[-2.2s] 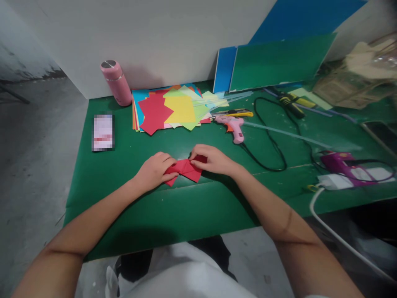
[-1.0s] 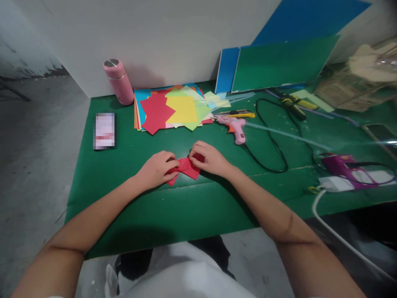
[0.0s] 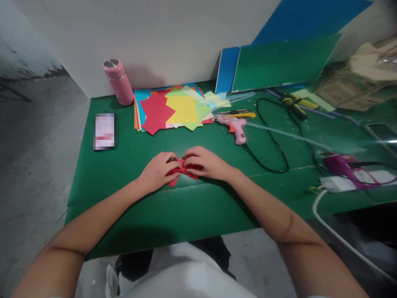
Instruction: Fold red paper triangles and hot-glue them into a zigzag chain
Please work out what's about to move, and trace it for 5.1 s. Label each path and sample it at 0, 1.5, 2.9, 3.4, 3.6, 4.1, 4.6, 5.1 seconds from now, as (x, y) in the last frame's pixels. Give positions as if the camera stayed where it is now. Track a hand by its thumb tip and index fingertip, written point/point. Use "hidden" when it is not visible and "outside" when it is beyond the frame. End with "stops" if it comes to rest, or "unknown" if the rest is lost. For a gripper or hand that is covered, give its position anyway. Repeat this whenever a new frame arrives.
pink hot glue gun: (234, 125) (234, 125) (234, 125) (239, 116) (216, 134) (198, 148) (197, 150) (201, 151)
right hand: (186, 169)/(184, 167) (191, 167)/(188, 168) (230, 133)/(236, 133) (232, 134)/(232, 122) (210, 148)/(215, 136) (204, 153)/(208, 149) (205, 152)/(208, 151) (206, 149)/(209, 148)

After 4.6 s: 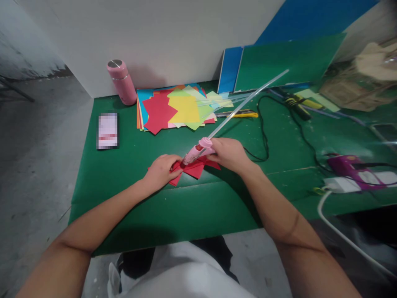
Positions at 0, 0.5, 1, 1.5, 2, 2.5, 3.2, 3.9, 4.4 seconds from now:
pink hot glue gun: (200, 150) (203, 151) (204, 158) (204, 152) (207, 146) (208, 145) (230, 122) (231, 127) (231, 127)
right hand: (207, 152)/(210, 151) (209, 149)/(211, 147) (204, 156)/(214, 151) (204, 155)/(210, 150) (213, 148)/(214, 147) (214, 148)/(217, 145) (233, 138)/(238, 124) (192, 169)/(187, 170) (192, 169)/(188, 168)

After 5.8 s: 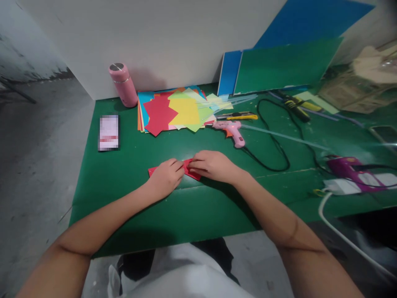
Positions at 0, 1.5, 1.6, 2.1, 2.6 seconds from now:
left hand: (184, 174)/(182, 174) (183, 173)/(176, 177) (182, 171)/(178, 174) (181, 171)/(182, 161) (180, 170)/(181, 164)
right hand: (191, 169)/(192, 169) (191, 162)/(188, 165) (191, 162)/(187, 164) (192, 167)/(188, 159) (227, 139)/(236, 129)

